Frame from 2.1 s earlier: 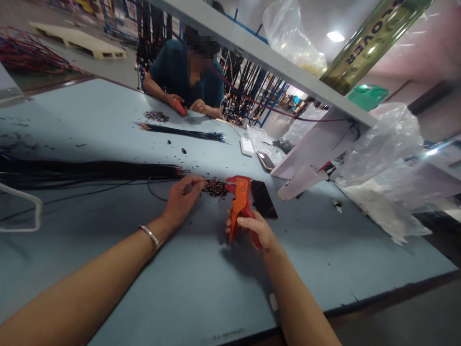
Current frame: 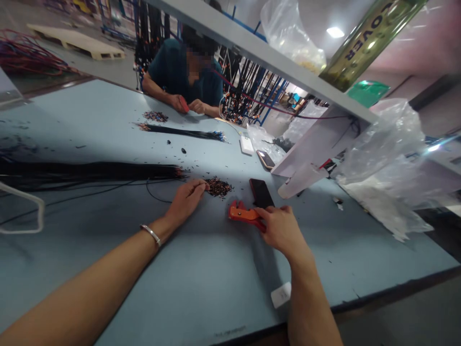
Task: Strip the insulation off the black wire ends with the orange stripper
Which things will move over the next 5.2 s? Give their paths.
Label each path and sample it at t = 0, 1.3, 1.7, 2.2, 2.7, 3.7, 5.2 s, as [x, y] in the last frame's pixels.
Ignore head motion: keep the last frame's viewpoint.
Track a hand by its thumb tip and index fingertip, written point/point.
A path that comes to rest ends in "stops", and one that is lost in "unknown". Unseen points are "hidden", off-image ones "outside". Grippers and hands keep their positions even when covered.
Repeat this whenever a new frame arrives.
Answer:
orange wire stripper: [248, 215] [234, 207] [232, 211] stops
left hand: [206, 185]/[209, 191] [208, 190]/[214, 189] [210, 190]/[213, 193] [211, 192]/[213, 196] [212, 192]/[212, 198] [212, 193]/[211, 200] [211, 193]/[209, 202]
right hand: [261, 224]/[254, 213] [238, 223]/[224, 215] [235, 228]/[223, 220] [234, 229]/[222, 220] [233, 229]/[223, 220] [232, 231]/[223, 222] [227, 230]/[225, 225]

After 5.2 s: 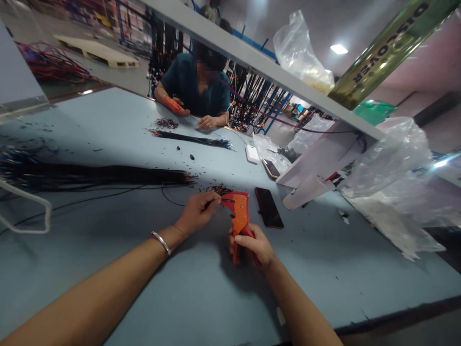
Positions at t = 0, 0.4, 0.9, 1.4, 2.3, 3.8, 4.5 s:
orange wire stripper: [241, 219] [240, 220] [240, 220] [241, 220] [246, 213] [230, 199] [220, 201]
left hand: [220, 200]/[218, 209] [219, 201]/[218, 208] [219, 201]/[220, 208] [219, 201]/[220, 207] [215, 197]/[220, 197] [215, 195]/[217, 198] [217, 198]/[220, 196]
right hand: [235, 238]/[232, 233] [234, 238]/[233, 234] [232, 238]/[234, 241] [232, 233]/[239, 240] [242, 226]/[237, 221] [228, 217]/[228, 205] [224, 215]/[225, 194]

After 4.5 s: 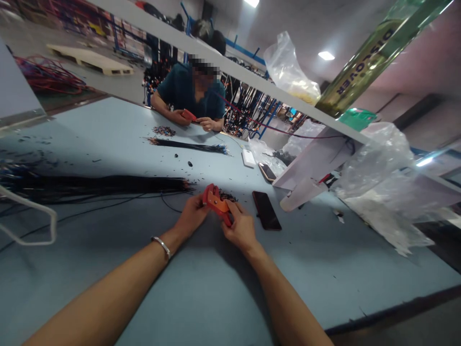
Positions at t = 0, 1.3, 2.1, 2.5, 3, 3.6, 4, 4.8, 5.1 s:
orange wire stripper: [220, 207] [220, 206] [220, 206] [221, 206] [223, 206] [243, 200] [239, 221] stops
left hand: [216, 203]/[220, 201] [217, 204]/[216, 210] [220, 205]/[219, 209] [220, 205]/[220, 208] [217, 204]/[218, 207] [206, 198]/[211, 195] [212, 200]/[215, 202] [218, 204]/[220, 209] [219, 204]/[220, 209]
right hand: [224, 220]/[224, 200] [226, 220]/[223, 206] [228, 220]/[225, 210] [228, 220]/[226, 213] [229, 219]/[227, 211] [244, 213]/[233, 204] [243, 228]/[229, 223] [241, 239]/[229, 230] [240, 239]/[229, 231]

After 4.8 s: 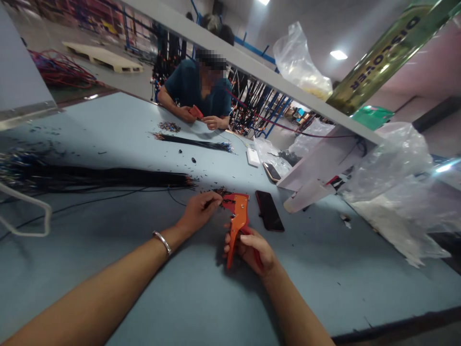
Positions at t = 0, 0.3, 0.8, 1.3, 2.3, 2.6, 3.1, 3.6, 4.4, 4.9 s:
right hand: [241, 238]/[229, 227] [241, 238]/[229, 229] [236, 240]/[228, 232] [237, 242]/[229, 234] [236, 239]/[230, 233] [235, 237]/[231, 234] [235, 237]/[232, 236] [236, 236]/[234, 238] [233, 231]/[237, 237] [236, 232]/[232, 233]

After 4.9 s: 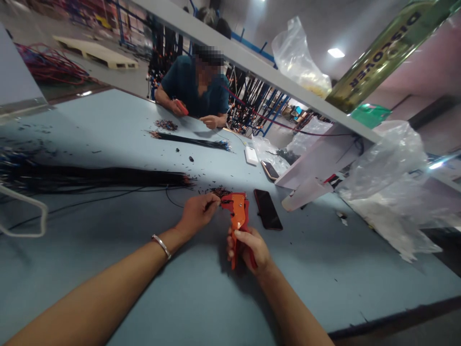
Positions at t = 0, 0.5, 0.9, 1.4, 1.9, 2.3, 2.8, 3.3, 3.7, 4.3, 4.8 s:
orange wire stripper: [238, 220] [242, 218] [242, 218] [242, 216] [227, 216] [227, 213] [226, 212] [226, 210] [227, 209] [229, 207] [248, 201]
single black wire: [113, 195] [114, 194] [115, 194] [118, 195] [124, 194] [122, 195] [123, 193] [119, 195] stops
left hand: [216, 204]/[218, 207] [214, 199]/[215, 202] [214, 200]/[215, 204] [219, 201]/[218, 206] [229, 215]/[228, 214] [229, 215]/[232, 212] [224, 216]/[227, 213] [222, 214]/[222, 216] [222, 211]/[219, 215] [212, 201]/[216, 203] [213, 197]/[216, 198]
right hand: [235, 232]/[231, 233] [240, 231]/[233, 227] [239, 232]/[232, 227] [240, 230]/[240, 214] [234, 231]/[233, 211] [234, 227]/[232, 208] [233, 225]/[231, 207] [234, 224]/[231, 212] [234, 223]/[231, 215] [234, 219]/[234, 207] [240, 213]/[237, 205]

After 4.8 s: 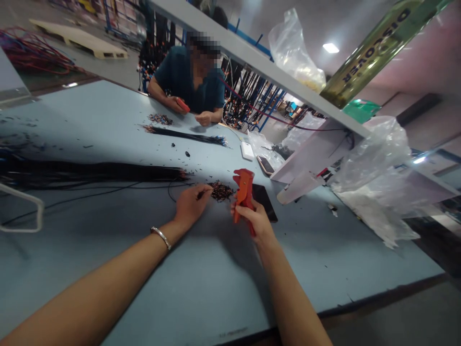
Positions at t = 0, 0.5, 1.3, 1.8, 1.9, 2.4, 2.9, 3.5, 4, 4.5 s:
orange wire stripper: [244, 195] [240, 203] stops
single black wire: [113, 190] [114, 190] [115, 190] [112, 192] [110, 194] [106, 196] [101, 195] [110, 193] [108, 189] [98, 190]
left hand: [210, 191]/[213, 193] [206, 191]/[211, 190] [215, 199]/[217, 202] [226, 217]/[230, 217] [224, 212]/[226, 211] [222, 210]/[227, 209] [175, 196]/[179, 196] [209, 199]/[210, 198] [190, 195]/[191, 196] [186, 187]/[187, 190]
right hand: [236, 207]/[234, 199] [243, 210]/[228, 209] [238, 218]/[231, 209] [238, 219]/[233, 209] [238, 218]/[232, 209] [239, 218]/[232, 210] [239, 219]/[232, 210] [239, 216]/[232, 209] [240, 214]/[233, 207] [241, 212]/[234, 207]

